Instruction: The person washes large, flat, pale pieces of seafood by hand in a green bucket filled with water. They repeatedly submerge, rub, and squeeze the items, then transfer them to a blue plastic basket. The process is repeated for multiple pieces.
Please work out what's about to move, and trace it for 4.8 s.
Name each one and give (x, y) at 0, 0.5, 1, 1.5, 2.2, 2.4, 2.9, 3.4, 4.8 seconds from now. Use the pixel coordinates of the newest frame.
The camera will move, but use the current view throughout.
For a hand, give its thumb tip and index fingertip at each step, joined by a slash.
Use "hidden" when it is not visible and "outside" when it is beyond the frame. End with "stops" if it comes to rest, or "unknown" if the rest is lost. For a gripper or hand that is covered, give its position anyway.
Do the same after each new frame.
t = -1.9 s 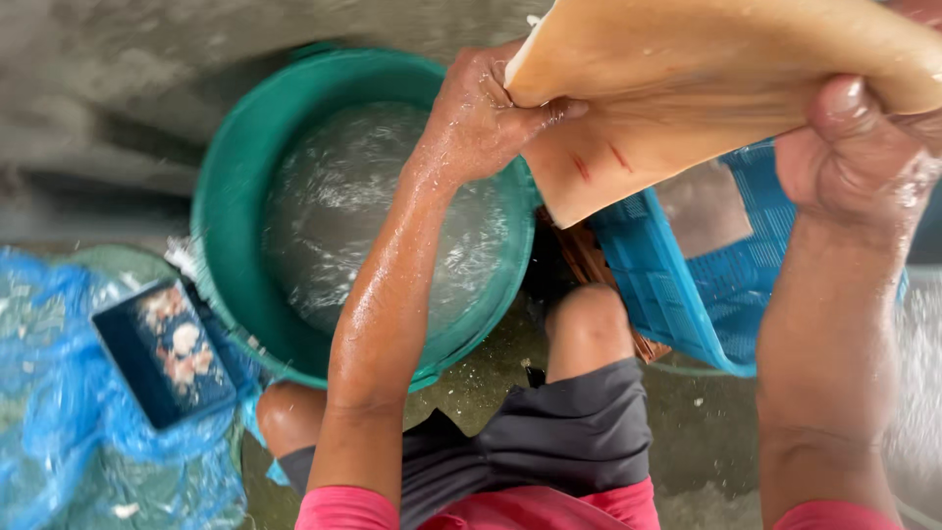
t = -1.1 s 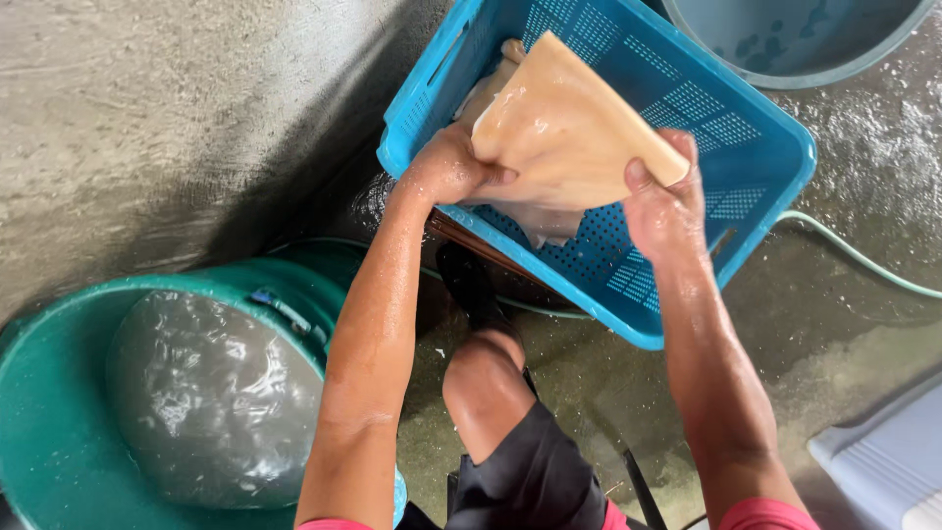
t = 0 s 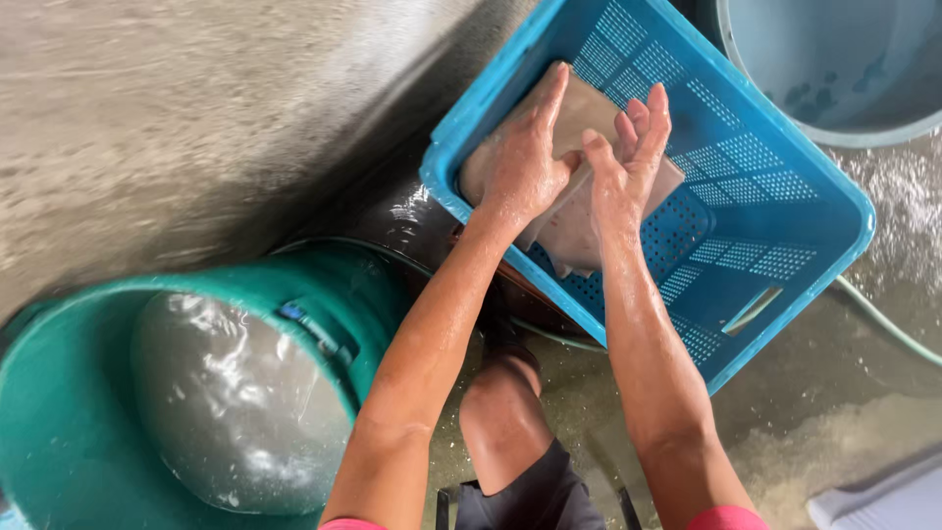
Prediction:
folded pale peach skin slab: hidden hidden hidden hidden (324, 350) (270, 369) (267, 353) (222, 384) (204, 407)
left hand: (582, 156)/(560, 59) (306, 315)/(147, 268) (144, 455)/(16, 466) (246, 422)/(204, 393) (257, 384)/(249, 372) (232, 381)/(238, 365) (192, 403)/(219, 377) (189, 398)/(226, 391) (189, 443)/(179, 420)
right hand: (591, 143)/(660, 94) (288, 300)/(308, 217) (121, 447)/(63, 398) (322, 358)/(307, 330) (274, 335)/(264, 304) (234, 392)/(211, 358) (217, 309)/(216, 273) (197, 377)/(200, 361) (185, 379)/(175, 358)

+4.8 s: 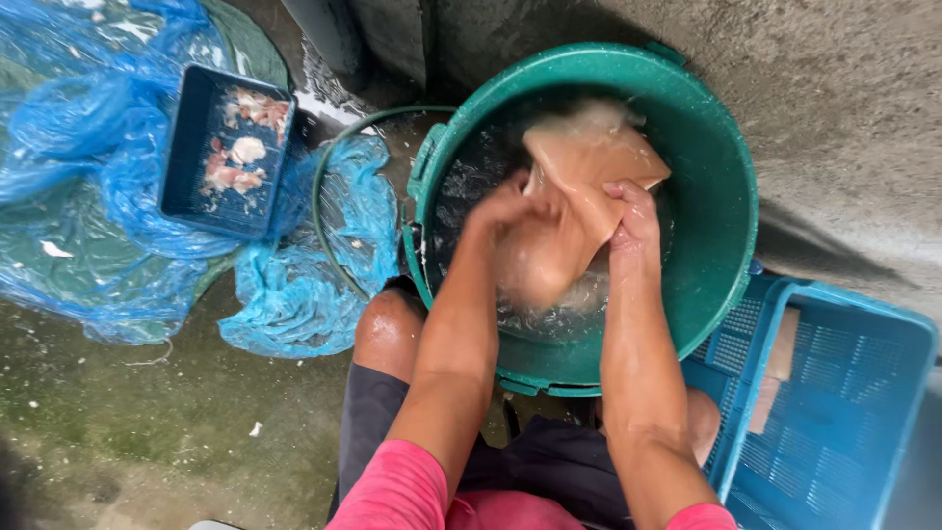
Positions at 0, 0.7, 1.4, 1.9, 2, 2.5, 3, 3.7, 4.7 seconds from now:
folded pale peach skin slab: (577, 199) (547, 205) (564, 211) (577, 251) (576, 247) (559, 228) (573, 194) (566, 185) (560, 218)
left hand: (554, 200)/(551, 178) (527, 180)/(523, 188) (532, 184)/(541, 182) (567, 228)/(569, 239) (571, 228)/(574, 239) (557, 164)/(553, 176) (539, 166)/(541, 171) (543, 164)/(553, 182) (544, 162)/(548, 166)
right hand: (611, 182)/(605, 161) (539, 206)/(558, 174) (544, 202)/(555, 174) (569, 183)/(586, 173) (591, 176)/(611, 174) (575, 209)/(576, 182) (522, 216)/(539, 193) (549, 267)/(518, 249) (596, 257)/(590, 236)

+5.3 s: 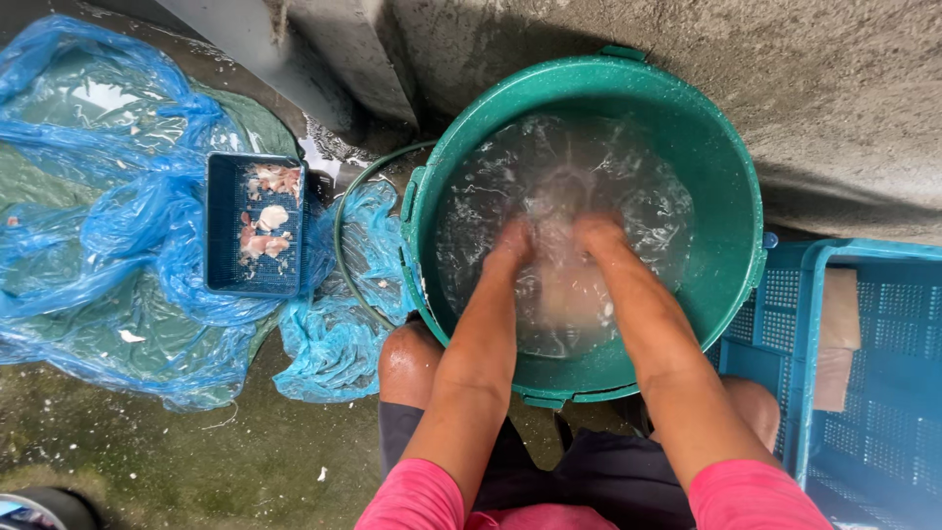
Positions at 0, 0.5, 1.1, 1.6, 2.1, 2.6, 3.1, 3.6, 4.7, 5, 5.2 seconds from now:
folded pale peach skin slab: (567, 258) (617, 257) (923, 284) outside outside (836, 420) (839, 405) stops
left hand: (529, 235)/(524, 225) (610, 246)/(590, 166) (742, 289)/(738, 245) outside (858, 442)/(873, 399) (753, 425)/(791, 376) (802, 435)/(844, 407) (898, 408)/outside (511, 260)/(500, 224) (512, 278)/(504, 253) (512, 276)/(506, 255)
right hand: (587, 237)/(579, 222) (645, 250)/(657, 232) outside outside outside (814, 422)/(857, 421) (818, 423)/(871, 434) (919, 406)/outside (554, 267)/(590, 241) (544, 272)/(575, 252) (556, 265)/(581, 244)

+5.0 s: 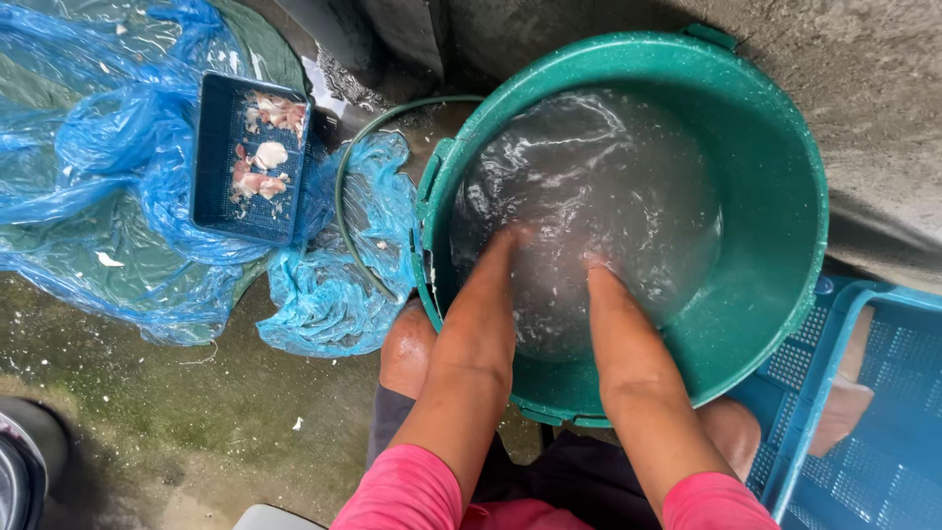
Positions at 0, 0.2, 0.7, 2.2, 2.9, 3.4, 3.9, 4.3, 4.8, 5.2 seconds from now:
pinkish skin slab with white underside: hidden hidden hidden (605, 211) (594, 215) (592, 205) (597, 195) (585, 185) (589, 197) (621, 206)
left hand: (531, 242)/(527, 214) (532, 240)/(528, 217) (554, 211)/(548, 197) (589, 201)/(585, 181) (575, 164)/(584, 180) (569, 169)/(615, 194) (605, 193)/(608, 188) (584, 175)/(580, 172) (584, 184)/(590, 188) (538, 130)/(613, 150)
right hand: (564, 242)/(600, 225) (578, 235)/(608, 218) (569, 230)/(589, 215) (638, 224)/(618, 205) (573, 269)/(572, 258) (625, 176)/(642, 179) (645, 162)/(638, 164) (637, 150)/(649, 145) (640, 160)/(615, 164) (663, 181)/(678, 158)

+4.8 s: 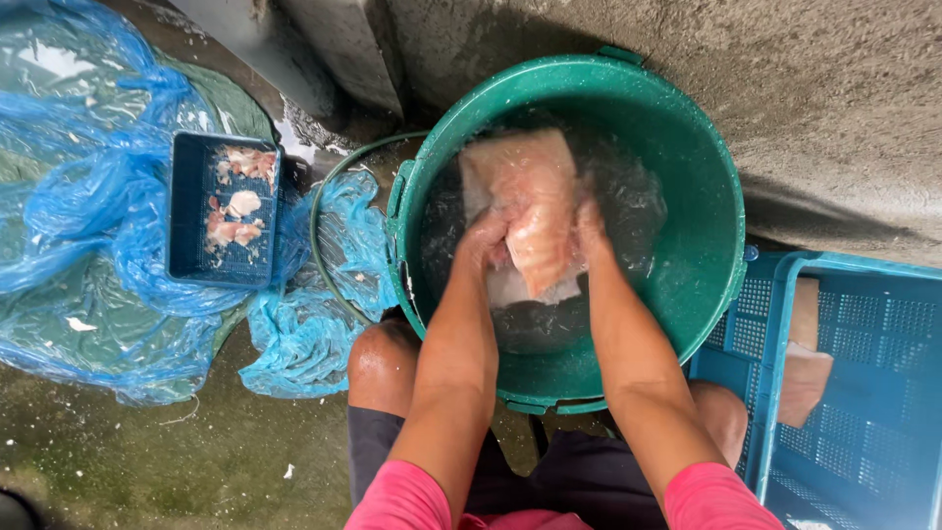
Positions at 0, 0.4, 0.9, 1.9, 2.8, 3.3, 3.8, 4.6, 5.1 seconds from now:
pinkish skin slab with white underside: (530, 213) (553, 215) (528, 236) (521, 249) (542, 184) (587, 195) (577, 211) (521, 252) (589, 172)
left hand: (524, 202)/(531, 206) (470, 156)/(540, 168) (520, 232)/(521, 228) (517, 215)/(523, 202) (522, 233)/(503, 218) (571, 230)/(569, 189) (533, 231)/(518, 219) (518, 221)/(518, 207) (532, 212)/(526, 170)
right hand: (568, 175)/(549, 182) (583, 188)/(594, 167) (547, 222)/(555, 202) (520, 196)/(534, 181) (542, 265)/(534, 222) (605, 220)/(623, 205) (625, 197)/(631, 162) (540, 228)/(540, 219) (632, 168)/(633, 143)

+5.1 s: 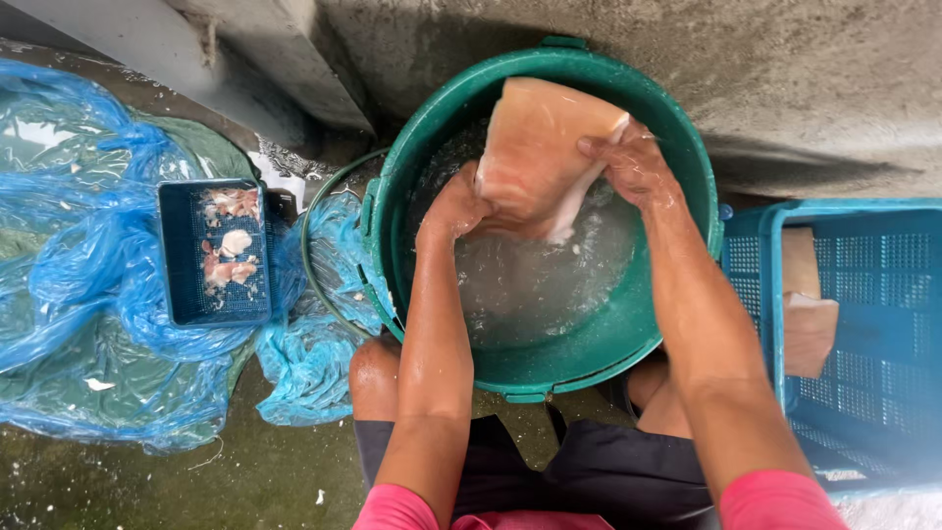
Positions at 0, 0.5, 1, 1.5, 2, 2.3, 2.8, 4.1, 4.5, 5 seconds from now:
pinkish skin slab with white underside: (542, 159) (633, 182) outside outside (835, 445) (834, 416) stops
left hand: (498, 208)/(486, 168) (566, 187)/(560, 156) (826, 240)/(843, 220) (901, 418)/(909, 381) (724, 414)/(751, 399) (716, 412)/(735, 408) (810, 413)/(861, 413) (513, 228)/(499, 166) (498, 245)/(496, 234) (496, 189)/(506, 181)
right hand: (578, 148)/(577, 123) (648, 202)/(661, 180) outside outside (782, 430)/(817, 437) (746, 419)/(775, 424) (815, 413)/(865, 421) (538, 213)/(560, 173) (546, 230)/(554, 212) (547, 195)/(527, 185)

